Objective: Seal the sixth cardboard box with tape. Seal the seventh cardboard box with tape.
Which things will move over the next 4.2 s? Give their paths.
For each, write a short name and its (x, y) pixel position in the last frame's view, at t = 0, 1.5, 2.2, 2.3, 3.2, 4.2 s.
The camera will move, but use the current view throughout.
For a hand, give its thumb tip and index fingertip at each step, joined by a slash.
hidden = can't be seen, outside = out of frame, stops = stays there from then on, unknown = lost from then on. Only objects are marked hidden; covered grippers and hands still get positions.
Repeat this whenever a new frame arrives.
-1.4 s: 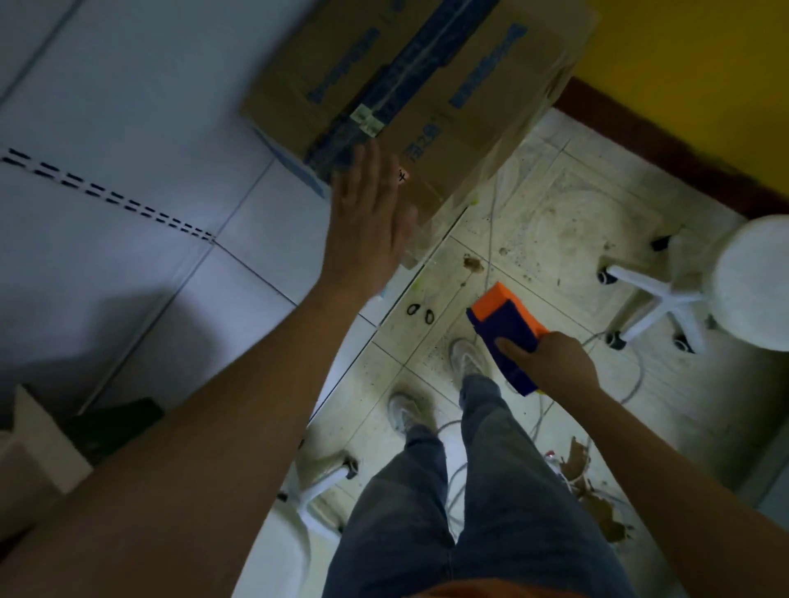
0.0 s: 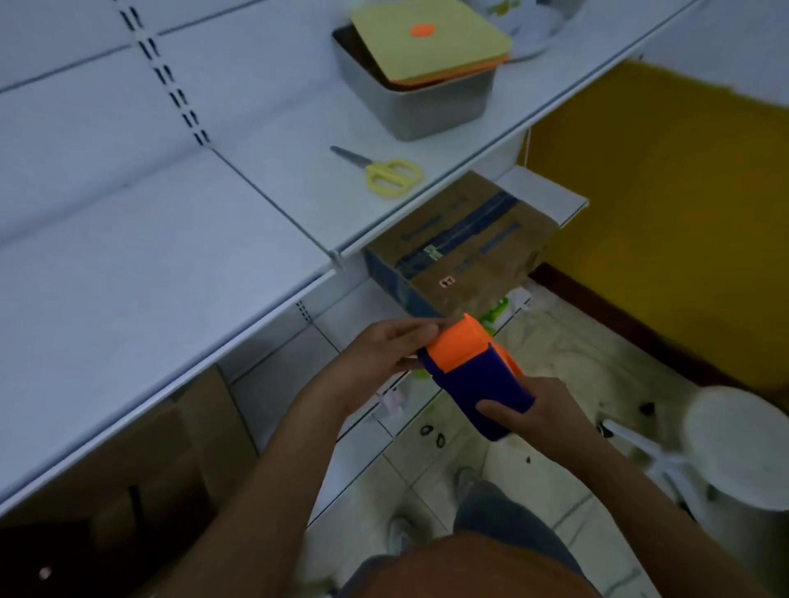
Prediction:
blue and orange tape dispenser: (477, 374) outside outside outside (241, 548) (194, 538)
cardboard box with green sides: (129, 512) (129, 512) (129, 512) (129, 512) (154, 491) (163, 504)
left hand: (434, 328)/(443, 325) outside outside outside outside outside
right hand: (476, 404)/(490, 408) outside outside outside (216, 567)/(246, 554) (198, 557)/(209, 526)

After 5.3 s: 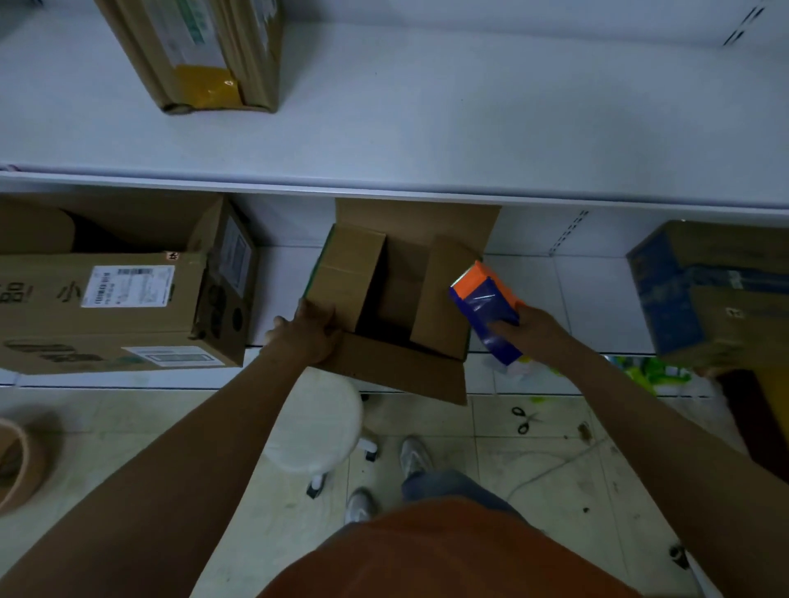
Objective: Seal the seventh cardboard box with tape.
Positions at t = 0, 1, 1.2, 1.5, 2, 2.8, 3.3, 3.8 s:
blue and orange tape dispenser: (489, 313) (520, 281) (511, 274) (496, 283) (430, 287) (413, 289) (405, 294) (403, 284)
cardboard box with green sides: (392, 298) (394, 331) (393, 323) (391, 327) (397, 325) (402, 336) (406, 333) (406, 328)
left hand: (341, 325)/(330, 307) (369, 357)/(330, 328) (436, 364)/(409, 304) (424, 371)/(400, 333) (308, 316)/(300, 310) (370, 358)/(372, 317) (391, 301)/(367, 280) (375, 272)/(364, 260)
right hand: (489, 322)/(490, 307) (515, 287)/(523, 290) (506, 278)/(514, 283) (497, 287)/(499, 293) (431, 299)/(438, 295) (405, 285)/(411, 295) (377, 278)/(389, 298) (373, 262)/(392, 290)

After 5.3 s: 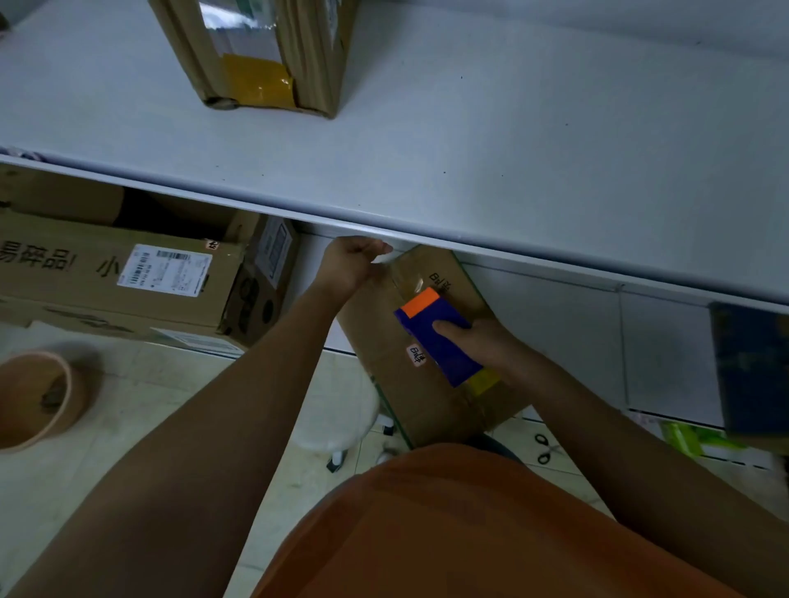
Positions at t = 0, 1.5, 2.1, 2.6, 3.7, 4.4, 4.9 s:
blue and orange tape dispenser: (441, 337) (446, 326) (463, 362) (455, 364) (449, 347) (486, 386) (520, 457)
cardboard box with green sides: (432, 345) (425, 346) (423, 345) (417, 347) (418, 337) (434, 321) (439, 324)
left hand: (382, 254)/(390, 251) (388, 270)/(382, 247) (397, 273)/(383, 248) (406, 333)/(418, 299) (390, 295)/(384, 266) (403, 343)/(373, 319) (405, 343)/(371, 320)
right hand: (431, 320)/(445, 346) (435, 301)/(441, 328) (454, 344)/(463, 355) (440, 343)/(458, 366) (438, 325)/(457, 341) (475, 373)/(470, 392) (510, 444)/(505, 465)

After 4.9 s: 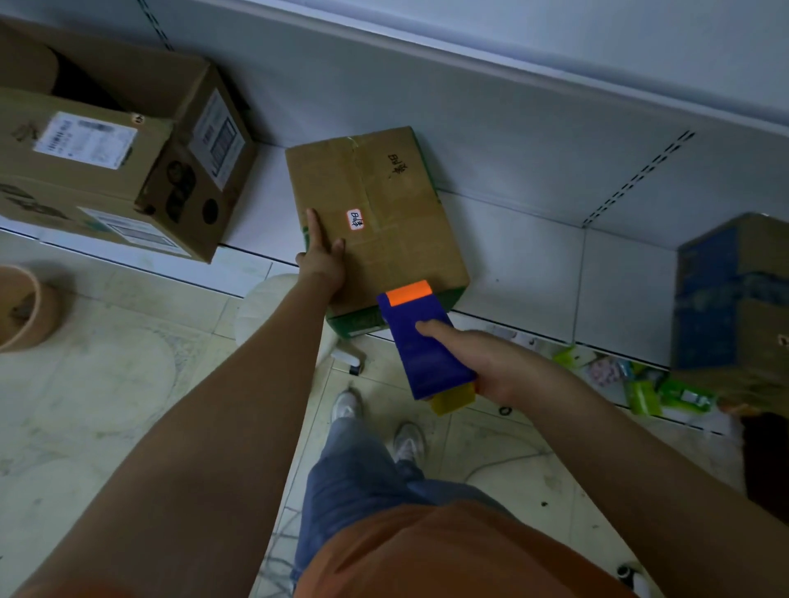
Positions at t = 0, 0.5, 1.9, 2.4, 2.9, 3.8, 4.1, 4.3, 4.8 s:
blue and orange tape dispenser: (427, 342) (429, 364) (422, 347) (433, 366) (417, 330) (438, 361) (444, 354) (455, 342) (434, 335)
cardboard box with green sides: (376, 224) (377, 224) (370, 203) (371, 202) (370, 200) (370, 200) (370, 198) (372, 201) (374, 206)
left hand: (337, 239)/(305, 213) (337, 239)/(304, 214) (398, 256)/(374, 213) (407, 272)/(375, 211) (412, 280)/(377, 210) (395, 279)/(398, 224) (398, 279)/(407, 234) (420, 278)/(409, 233) (394, 264)/(416, 261)
right hand: (415, 326)/(413, 352) (420, 349)/(422, 374) (418, 337)/(424, 372) (424, 343)/(439, 379) (404, 310)/(409, 330) (438, 344)/(449, 380) (447, 338)/(458, 374) (459, 328)/(473, 366) (446, 345)/(446, 341)

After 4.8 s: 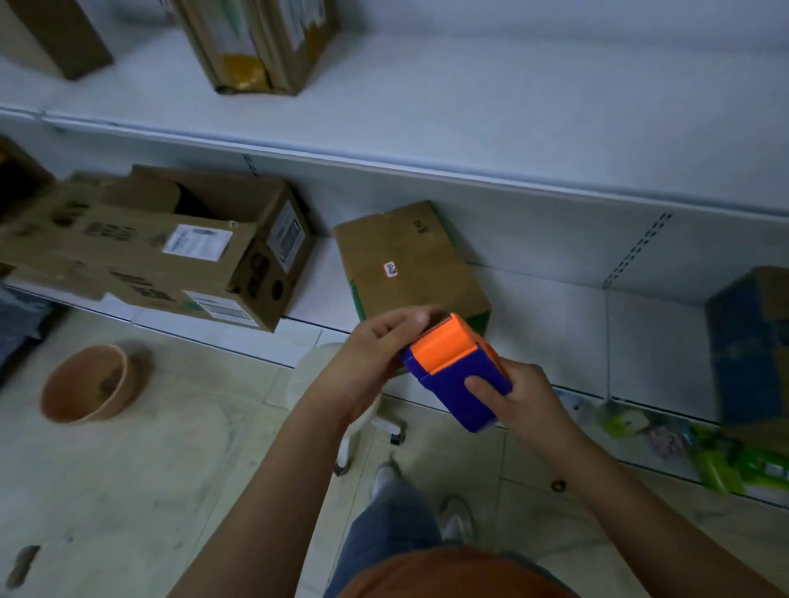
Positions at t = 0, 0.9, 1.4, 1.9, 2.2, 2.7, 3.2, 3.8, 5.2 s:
blue and orange tape dispenser: (459, 370) (263, 361) (206, 351) (239, 361) (267, 365) (372, 399) (471, 348) (512, 314) (507, 313)
left hand: (423, 313)/(440, 313) (221, 294)/(232, 272) (149, 259)/(148, 243) (178, 264)/(182, 238) (208, 284)/(212, 273) (290, 326)/(293, 322) (354, 350)/(354, 347) (343, 358)/(342, 355) (406, 343)/(404, 336)
right hand: (467, 374)/(470, 377) (251, 372)/(286, 371) (169, 358)/(253, 374) (233, 344)/(267, 387) (263, 349)/(289, 390) (350, 407)/(377, 394) (468, 372)/(481, 352) (509, 334)/(520, 311) (504, 331)/(518, 309)

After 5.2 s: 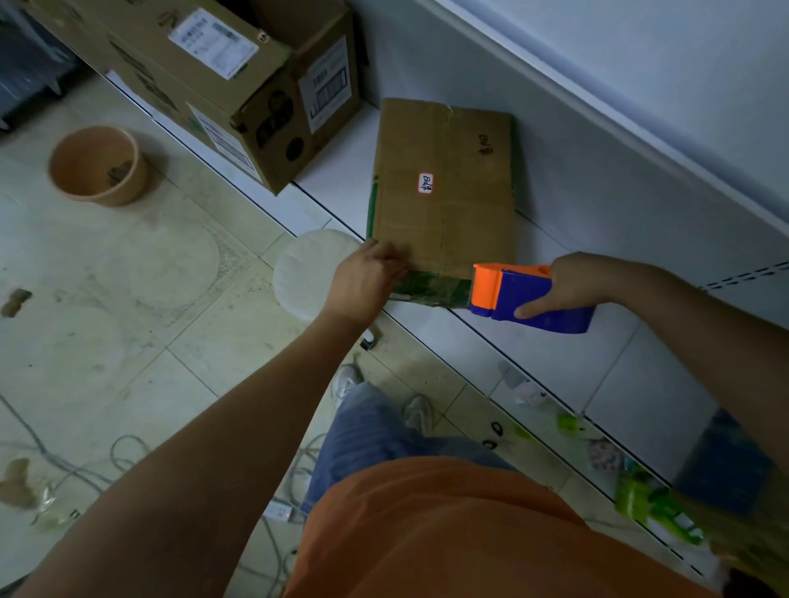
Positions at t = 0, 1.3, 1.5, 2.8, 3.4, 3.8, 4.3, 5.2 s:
blue and orange tape dispenser: (529, 296) (568, 303) (614, 308) (578, 324) (583, 323) (552, 328) (507, 312) (516, 284)
left hand: (402, 277)/(404, 268) (460, 294)/(476, 213) (460, 295)/(477, 213) (517, 271)/(483, 206) (528, 244)/(491, 201) (501, 312)/(540, 258) (438, 269)/(451, 276) (439, 300)/(488, 273)
right hand: (514, 315)/(543, 297) (556, 324)/(583, 309) (609, 332)/(627, 311) (564, 327)/(602, 335) (573, 336)/(595, 347) (535, 348)/(578, 359) (480, 342)/(541, 356) (495, 279)/(510, 298)

